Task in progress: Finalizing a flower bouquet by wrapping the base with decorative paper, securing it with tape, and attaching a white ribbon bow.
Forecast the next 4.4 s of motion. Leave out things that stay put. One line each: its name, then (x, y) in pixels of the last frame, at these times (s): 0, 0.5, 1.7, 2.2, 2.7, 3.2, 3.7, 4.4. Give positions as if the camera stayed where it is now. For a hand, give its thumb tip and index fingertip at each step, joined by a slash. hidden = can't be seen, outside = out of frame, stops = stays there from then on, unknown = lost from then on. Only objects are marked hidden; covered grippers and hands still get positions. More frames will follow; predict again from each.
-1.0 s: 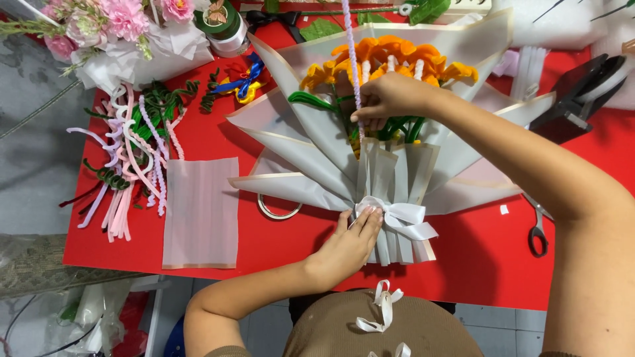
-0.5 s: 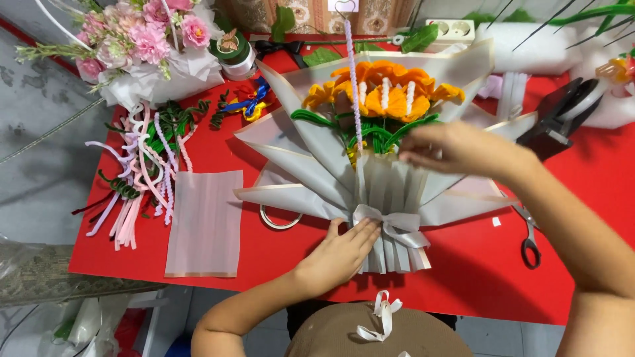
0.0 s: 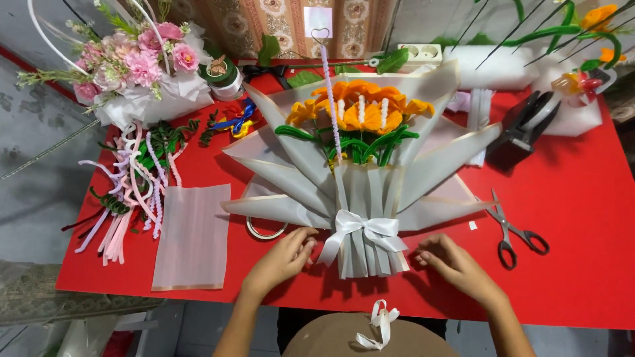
wrapped orange flower bouquet with white bow: (362, 171) (366, 165) (361, 170) (369, 172) (369, 172) (376, 178) (384, 179) (368, 189)
lilac card holder stick with heart top: (330, 97) (332, 91) (324, 94) (321, 97) (320, 95) (332, 97) (346, 101) (335, 110)
left hand: (313, 246)/(320, 230) (324, 240)/(330, 231) (326, 225)/(338, 217) (312, 214)/(326, 204) (270, 219)/(288, 207) (256, 151)/(280, 137) (237, 72)/(267, 59) (191, 56)/(224, 49)
right hand: (424, 256)/(418, 242) (423, 233)/(405, 227) (379, 236)/(380, 236) (379, 262)/(378, 254) (381, 260)/(377, 241) (386, 266)/(382, 248) (400, 272)/(399, 264) (400, 266)/(392, 274)

